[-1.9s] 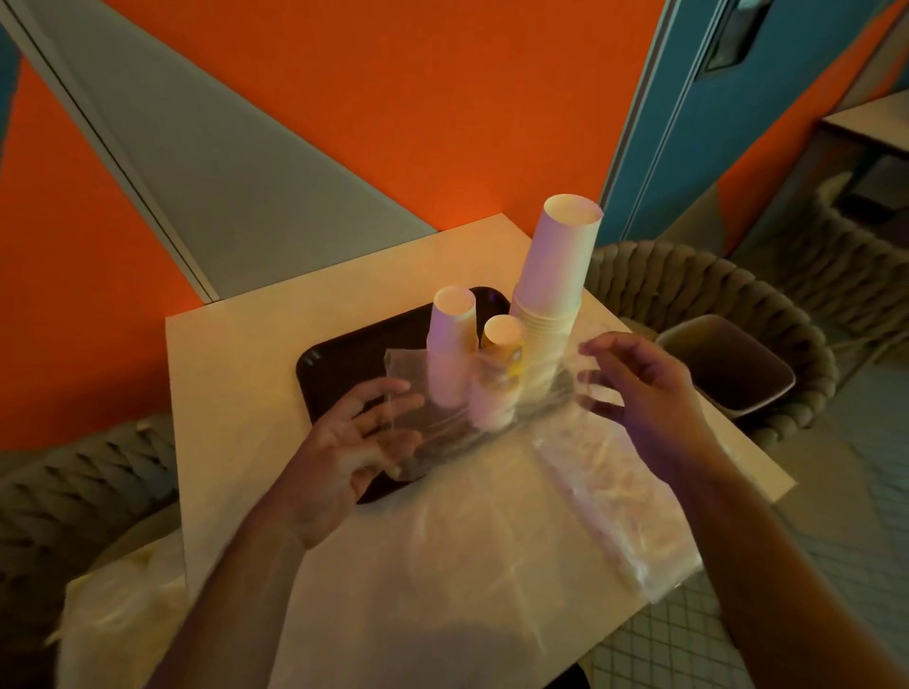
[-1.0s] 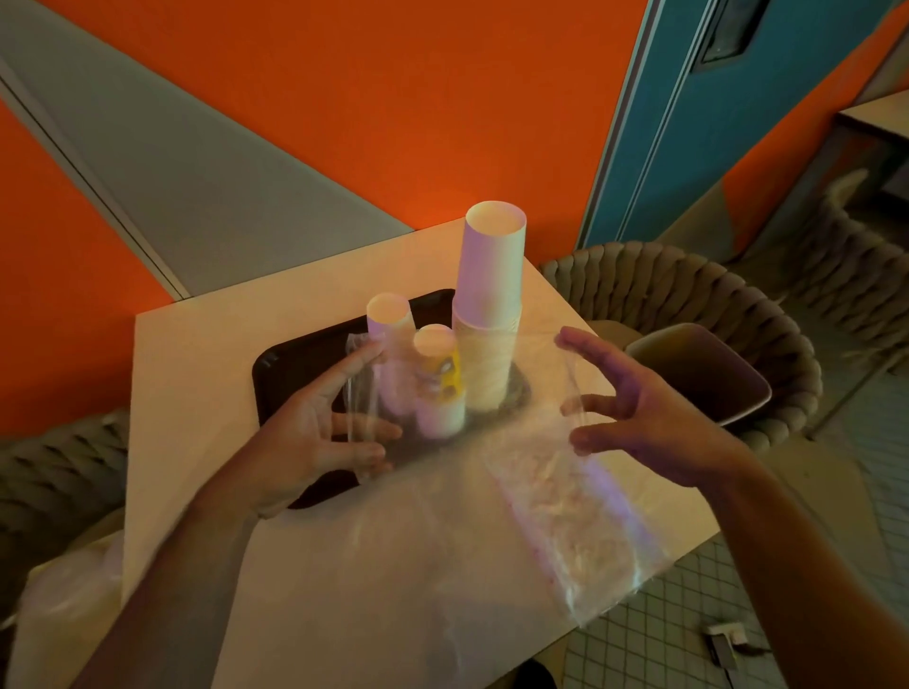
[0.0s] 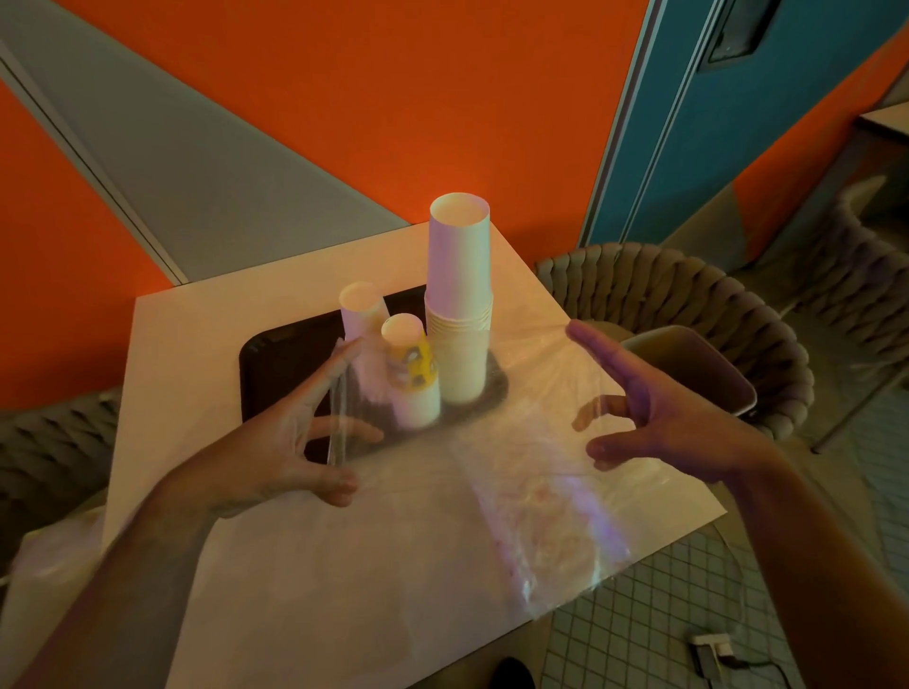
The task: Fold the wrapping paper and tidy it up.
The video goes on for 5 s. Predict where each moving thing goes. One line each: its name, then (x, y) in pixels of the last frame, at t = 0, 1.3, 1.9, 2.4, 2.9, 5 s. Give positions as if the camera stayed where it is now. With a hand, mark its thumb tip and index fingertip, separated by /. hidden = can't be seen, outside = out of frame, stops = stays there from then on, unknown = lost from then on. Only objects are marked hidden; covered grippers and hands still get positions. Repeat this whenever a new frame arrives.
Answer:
clear plastic wrapping sheet: (469, 419) (541, 384) (547, 497) (533, 500) (535, 495) (543, 496)
left hand: (367, 484)/(368, 335) (478, 462)/(434, 377) (476, 430)/(467, 399) (472, 447)/(481, 427) (478, 445)/(485, 426) unknown
right hand: (593, 457)/(576, 322) (574, 403)/(574, 400) (576, 457)/(562, 452) (568, 487)/(557, 459) (551, 519)/(536, 486) (512, 566)/(556, 500)

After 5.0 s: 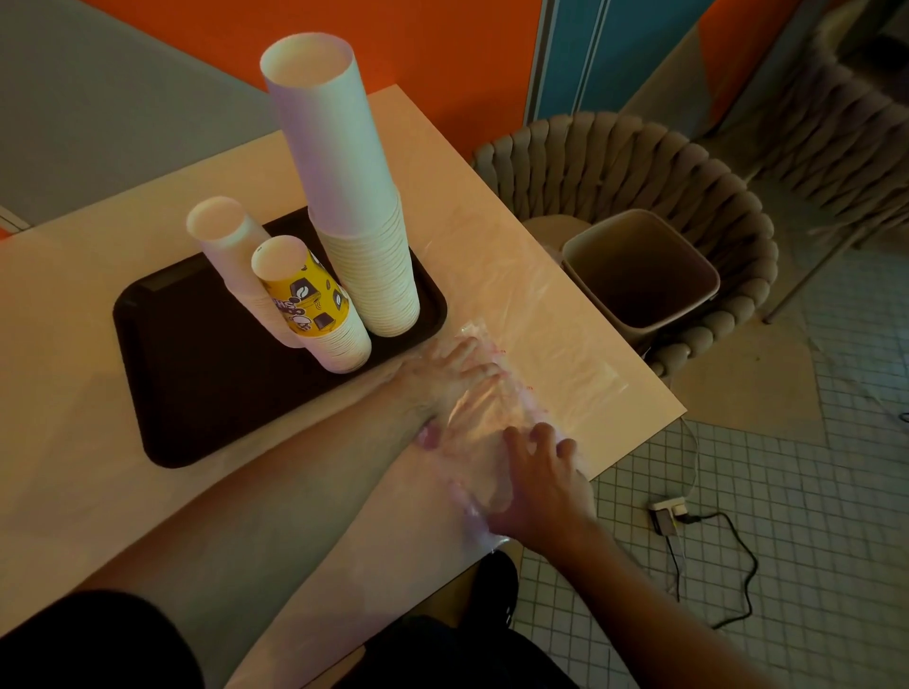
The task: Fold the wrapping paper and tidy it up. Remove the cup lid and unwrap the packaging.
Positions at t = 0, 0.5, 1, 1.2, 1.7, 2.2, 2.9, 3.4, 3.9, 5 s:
clear plastic wrapping sheet: (493, 426) (494, 427) (493, 423) (487, 422) (492, 405) stops
right hand: (464, 506)/(508, 428) (497, 475)/(496, 428) (499, 478)/(500, 429) (498, 472)/(499, 431) (454, 456)/(440, 427) (220, 524)/(202, 501) (11, 633)/(22, 606) (31, 622)/(38, 594) (38, 613)/(41, 594) outside

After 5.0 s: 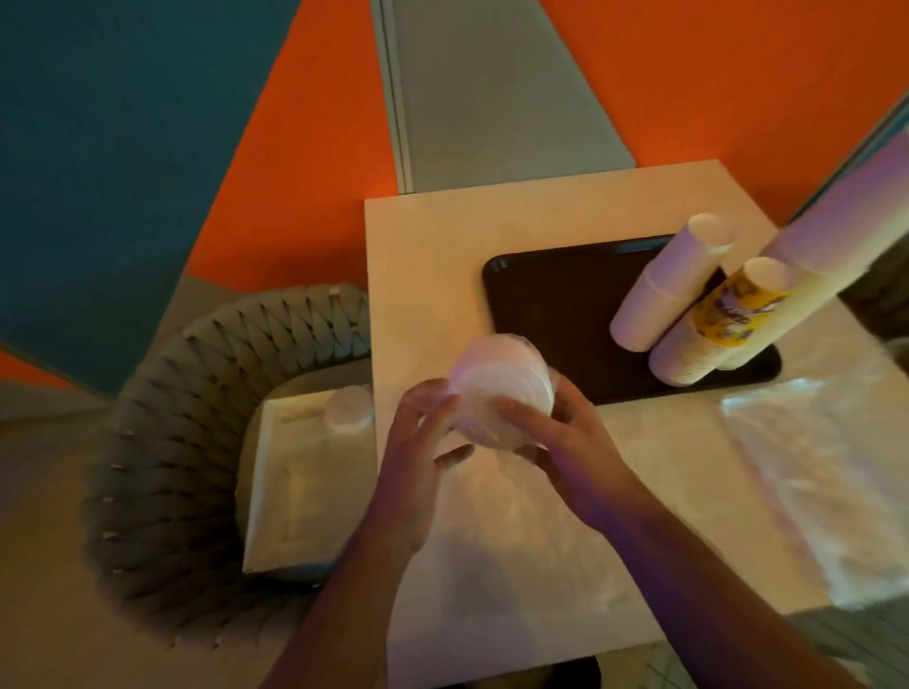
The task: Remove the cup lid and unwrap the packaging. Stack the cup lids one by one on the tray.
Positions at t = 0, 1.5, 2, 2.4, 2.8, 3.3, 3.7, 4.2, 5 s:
stack of white lids in a plastic sleeve: (501, 389) (774, 357) (650, 338) (646, 327) (681, 318) (672, 301) (648, 294) (632, 303) (693, 332)
left hand: (463, 397)/(455, 380) (819, 445)/(764, 440) (686, 324)/(631, 292) (699, 326)/(656, 296) (740, 302)/(663, 281) (752, 267)/(657, 270) (704, 281)/(622, 251) (660, 288)/(611, 249) (751, 314)/(731, 260)
right hand: (497, 405)/(509, 372) (812, 351)/(763, 322) (733, 349)/(689, 331) (761, 332)/(764, 330) (752, 326)/(714, 292) (795, 294)/(774, 299) (767, 328)/(746, 287) (692, 384)/(700, 375) (741, 306)/(745, 274)

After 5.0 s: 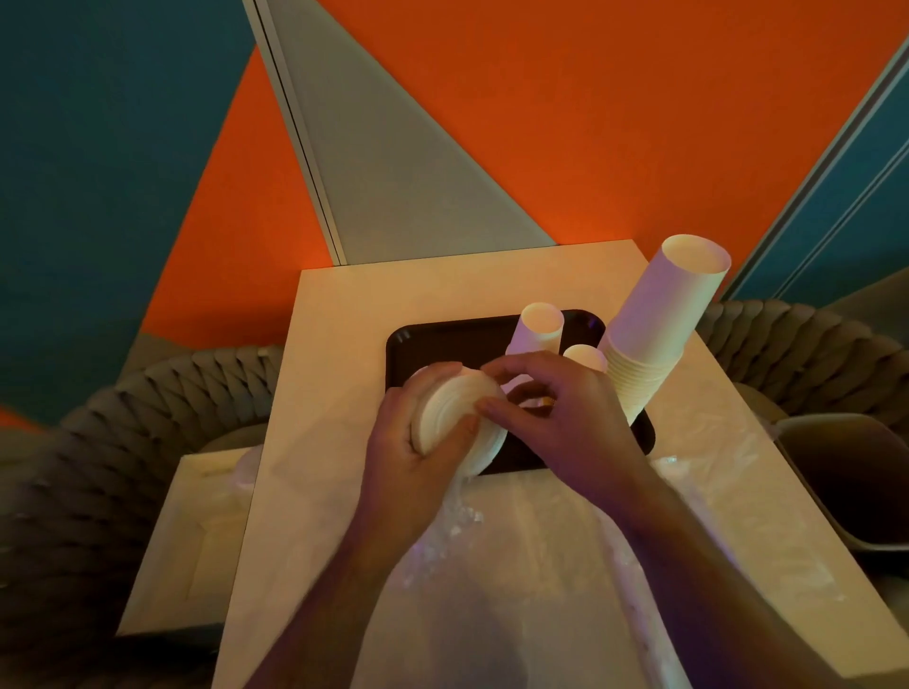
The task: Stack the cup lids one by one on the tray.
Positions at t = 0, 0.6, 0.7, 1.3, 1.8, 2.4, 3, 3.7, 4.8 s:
stack of white lids in a plastic sleeve: (456, 420) (503, 433) (504, 435) (394, 409) (293, 421) (301, 419) (336, 418) (370, 428) (342, 415)
white plastic cup lid: hidden hidden hidden (471, 369) (427, 433) (434, 442) (434, 442) (434, 442) hidden
short stack of white paper cups: (535, 335) (535, 335) (535, 335) (535, 335) (535, 335) (538, 353) (551, 350) stops
left hand: (476, 410)/(459, 361) (530, 429)/(512, 373) (530, 431)/(513, 369) (410, 402)/(379, 355) (304, 414)/(279, 374) (316, 412)/(290, 372) (359, 412)/(333, 366) (392, 424)/(368, 374) (375, 397)/(351, 359)
right hand: (482, 400)/(484, 372) (525, 414)/(545, 397) (529, 414)/(548, 397) (496, 373)/(505, 370) (441, 425)/(446, 413) (471, 415)/(507, 379) (404, 382)/(392, 371) (399, 410)/(400, 393) (383, 447)/(391, 366)

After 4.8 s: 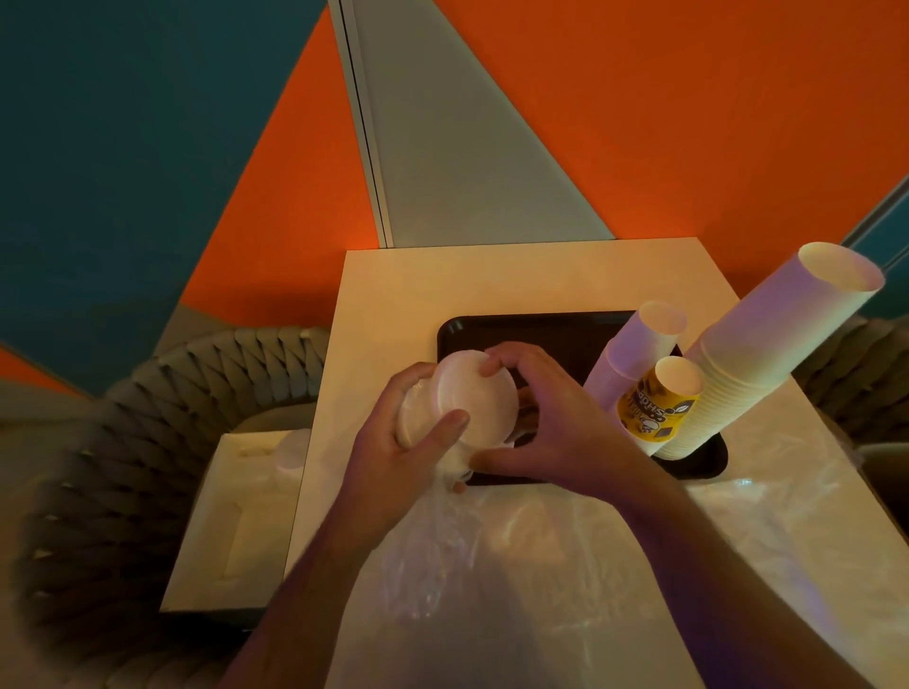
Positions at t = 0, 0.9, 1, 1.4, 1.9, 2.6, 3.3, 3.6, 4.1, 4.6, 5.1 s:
stack of white lids in a plastic sleeve: (430, 423) (352, 425) (348, 426) (352, 431) (389, 428) (413, 437) (396, 433) (393, 433) (377, 421) stops
white plastic cup lid: (474, 399) (474, 431) (474, 434) (472, 437) (455, 443) (455, 443) (455, 443) hidden hidden hidden hidden
white plastic cup lid: hidden hidden hidden hidden hidden hidden (425, 396) (426, 396) (479, 429) (478, 436) (434, 442)
left hand: (468, 407)/(440, 361) (359, 424)/(348, 383) (354, 425)/(343, 384) (362, 430)/(343, 381) (405, 428)/(385, 376) (429, 435)/(411, 382) (424, 420)/(402, 368) (430, 434)/(408, 372) (390, 418)/(372, 373) (393, 416)/(370, 371) (399, 419)/(377, 370)
right hand: (469, 460)/(480, 372) (473, 467)/(492, 415) (472, 473)/(490, 420) (466, 465)/(480, 421) (419, 396)/(409, 379) (438, 413)/(439, 387) (430, 454)/(439, 384) (430, 453)/(442, 381) (474, 464)/(492, 405) (474, 471)/(486, 418) (409, 400)/(402, 381)

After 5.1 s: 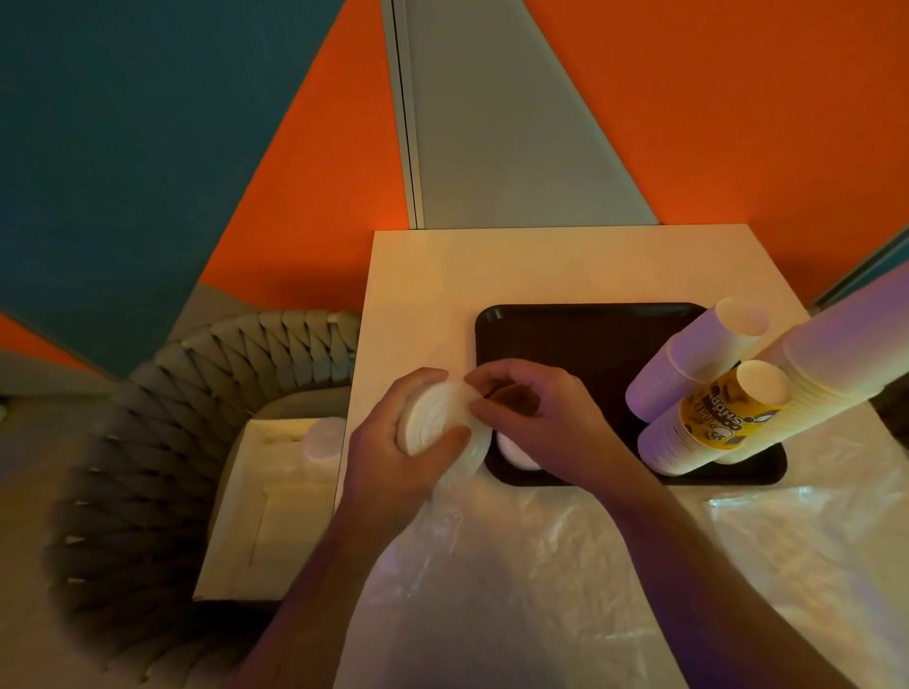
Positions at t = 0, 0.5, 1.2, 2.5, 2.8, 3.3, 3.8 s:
stack of white lids in a plastic sleeve: (443, 429) (436, 438) (450, 436) (413, 425) (416, 423) (420, 423) (465, 434)
white plastic cup lid: hidden hidden (483, 426) (529, 436) (527, 435) (526, 439) (535, 452)
left hand: (463, 424)/(442, 371) (463, 435)/(440, 383) (481, 448)/(461, 384) (420, 423)/(396, 377) (424, 422)/(399, 377) (428, 422)/(404, 374) (484, 426)/(462, 373)
right hand: (472, 403)/(465, 382) (467, 414)/(473, 399) (516, 393)/(516, 383) (522, 474)/(538, 420) (516, 458)/(530, 414) (517, 466)/(533, 422) (504, 401)/(496, 379)

